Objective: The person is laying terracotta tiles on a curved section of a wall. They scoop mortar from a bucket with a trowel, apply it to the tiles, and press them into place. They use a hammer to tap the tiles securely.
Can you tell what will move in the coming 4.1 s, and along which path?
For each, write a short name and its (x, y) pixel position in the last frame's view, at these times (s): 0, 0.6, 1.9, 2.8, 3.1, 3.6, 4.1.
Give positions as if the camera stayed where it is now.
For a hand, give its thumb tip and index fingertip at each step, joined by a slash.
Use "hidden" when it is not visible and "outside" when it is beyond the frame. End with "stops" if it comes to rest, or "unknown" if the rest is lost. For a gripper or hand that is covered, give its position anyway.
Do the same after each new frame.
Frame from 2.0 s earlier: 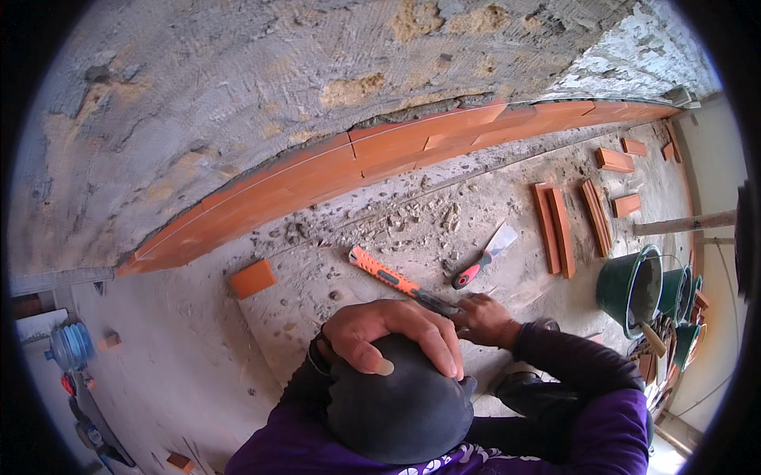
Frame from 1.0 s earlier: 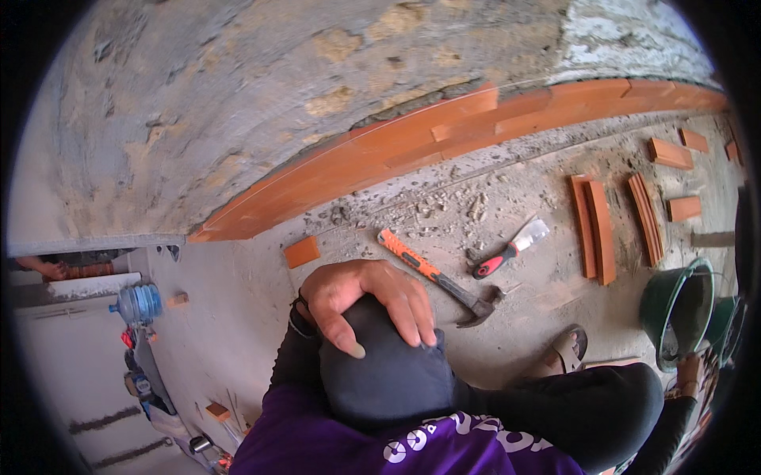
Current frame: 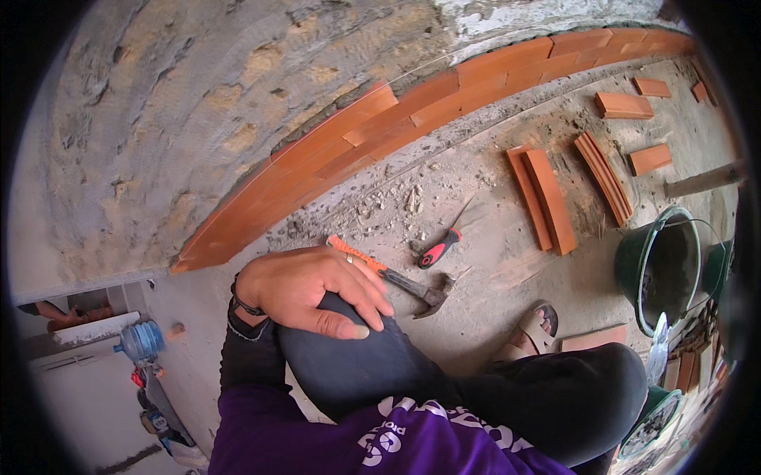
wooden-handled mortar trowel: (658, 356) (678, 194) (285, 148) (266, 156) (262, 153) (279, 137) (306, 119)
left hand: (355, 345)/(380, 324) (291, 386)/(321, 362) (271, 383)/(306, 358) (272, 383)/(311, 358) (276, 382)/(316, 358) (277, 389)/(318, 362) (280, 387)/(323, 361)
right hand: (633, 399)/(644, 390) (690, 302)/(705, 281) (392, 98)/(405, 83) (391, 107)/(402, 89) (385, 106)/(397, 88) (406, 92)/(422, 74) (427, 76)/(439, 60)

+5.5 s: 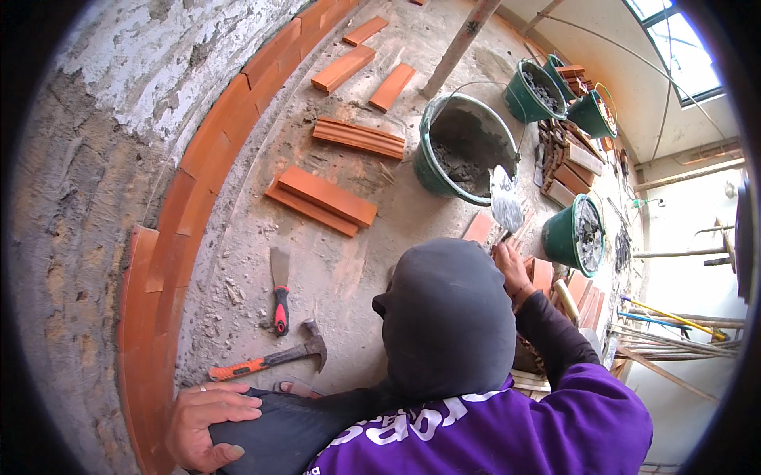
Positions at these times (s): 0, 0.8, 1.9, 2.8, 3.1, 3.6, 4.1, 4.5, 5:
wooden-handled mortar trowel: (507, 207) (113, 396) (142, 255) (516, 159) (487, 151) (453, 120) stops
putty knife with red and black handle: (281, 291) (281, 291) (281, 291) (281, 291) (281, 291) (275, 274) (245, 249) stops
long terracotta tile: (328, 195) (328, 195) (328, 195) (328, 195) (328, 195) (328, 195) (314, 166) (256, 167) (190, 172)
left hand: (248, 458)/(252, 414) outside outside (217, 450)/(249, 437) (222, 377)/(249, 355) (275, 298)/(277, 301) (317, 240)/(316, 243) (245, 208)/(251, 211) (163, 208)/(179, 207)
right hand: (500, 244)/(495, 255) (198, 343)/(201, 326) (239, 232)/(246, 218) (559, 168)/(560, 160) (519, 133)/(523, 131) (342, 194)/(339, 163) (320, 184)/(319, 174) (253, 160)/(259, 162) (198, 153)/(211, 150)

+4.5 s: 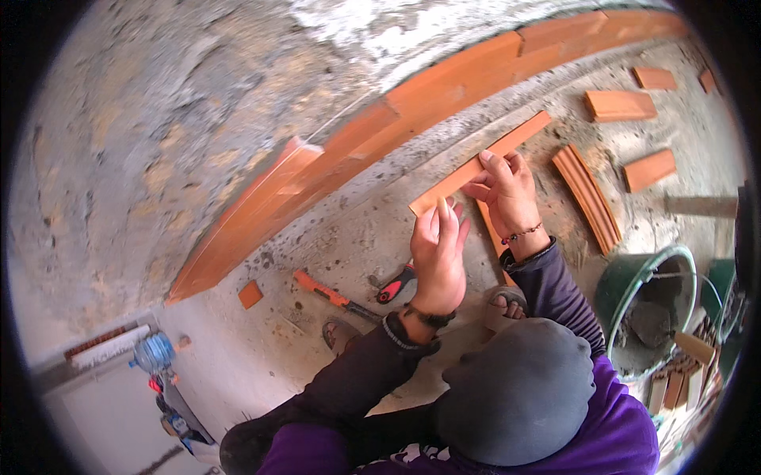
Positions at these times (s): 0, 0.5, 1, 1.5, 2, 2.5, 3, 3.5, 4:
long terracotta tile: (480, 164) (400, 111) (386, 104) (382, 104) (382, 102) (381, 97) (375, 92) stops
left hand: (439, 206)/(444, 195) (344, 136)/(368, 132) (332, 128)/(362, 121) (326, 128)/(358, 123) (327, 127)/(358, 125) (324, 119)/(345, 122) (320, 110)/(346, 122) (328, 110)/(356, 125) (350, 118)/(332, 139)
right hand: (483, 151)/(486, 149) (423, 93)/(440, 95) (413, 83)/(429, 87) (405, 82)/(413, 86) (416, 76)/(474, 59) (433, 82)/(468, 44) (427, 77)/(456, 45) (426, 76)/(459, 45) (422, 78)/(458, 55)

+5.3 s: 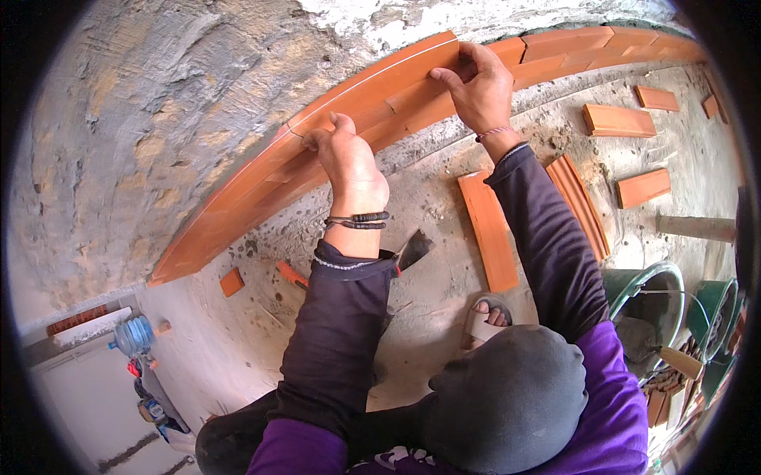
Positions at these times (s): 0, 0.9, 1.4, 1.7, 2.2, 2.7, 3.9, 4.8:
long terracotta tile: (372, 84) (370, 88) (374, 86) (366, 88) (366, 88) (366, 88) (403, 100) (450, 199)
left hand: (332, 111)/(324, 124) (388, 123)/(344, 140) (395, 126)/(362, 130) (439, 192)/(456, 201) (430, 143)/(431, 146) (384, 123)/(386, 127) (368, 108)/(391, 105) (449, 194)/(430, 194)
right hand: (433, 71)/(454, 50) (432, 66)/(456, 49) (445, 62)/(464, 45) (492, 84)/(495, 82) (506, 127)/(507, 116) (502, 87)/(511, 67) (505, 78)/(500, 66) (513, 213)/(513, 200)

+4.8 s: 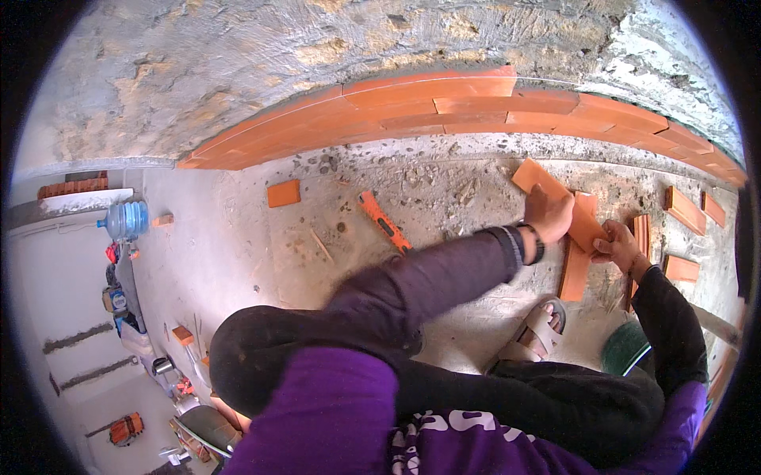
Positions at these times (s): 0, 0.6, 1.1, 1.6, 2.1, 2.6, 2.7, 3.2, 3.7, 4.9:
orange and black claw hammer: (398, 239) (398, 239) (407, 248) (428, 226) (402, 205) (415, 203) (419, 210) (424, 211) (420, 202) (368, 212)
left hand: (567, 201)/(543, 192) (364, 134)/(331, 118) (412, 132)/(372, 108) (399, 141)/(379, 110) (407, 149)/(388, 111) (407, 144)/(384, 109) (408, 144)/(384, 109) (412, 139)/(373, 103) (415, 139)/(376, 102) (353, 139)/(327, 111)
right hand: (595, 240)/(596, 230) (516, 288)/(506, 259) (451, 303)/(439, 297) (454, 341)/(450, 316) (439, 330)/(432, 301) (462, 325)/(453, 296) (460, 332)/(453, 303) (462, 334)/(454, 306) (457, 329)/(449, 301) (419, 314)/(407, 292)

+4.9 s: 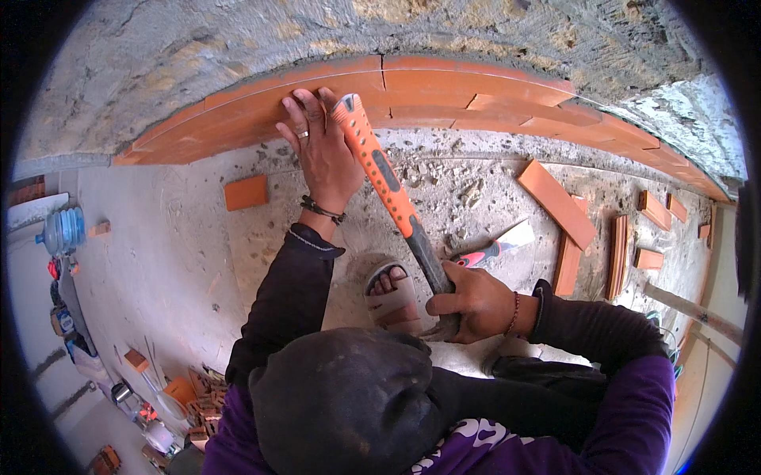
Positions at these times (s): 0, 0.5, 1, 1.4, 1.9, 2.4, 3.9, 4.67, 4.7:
orange and black claw hammer: (407, 226) (461, 223) (465, 227) (478, 225) (485, 229) (515, 227) (523, 218) (495, 237) (494, 235)
left hand: (349, 126)/(323, 88) (403, 126)/(381, 80) (408, 127)/(376, 81) (425, 125)/(375, 78) (423, 123)/(372, 80) (478, 136)/(400, 85) (478, 124)/(401, 75) (504, 150)/(474, 91) (509, 154)/(483, 94)
right hand: (444, 331)/(433, 310) (471, 339)/(463, 314) (469, 346)/(469, 323) (480, 343)/(479, 319) (491, 342)/(489, 316) (535, 348)/(532, 324) (544, 343)/(542, 319) (524, 302)/(515, 293) (523, 301)/(513, 292)

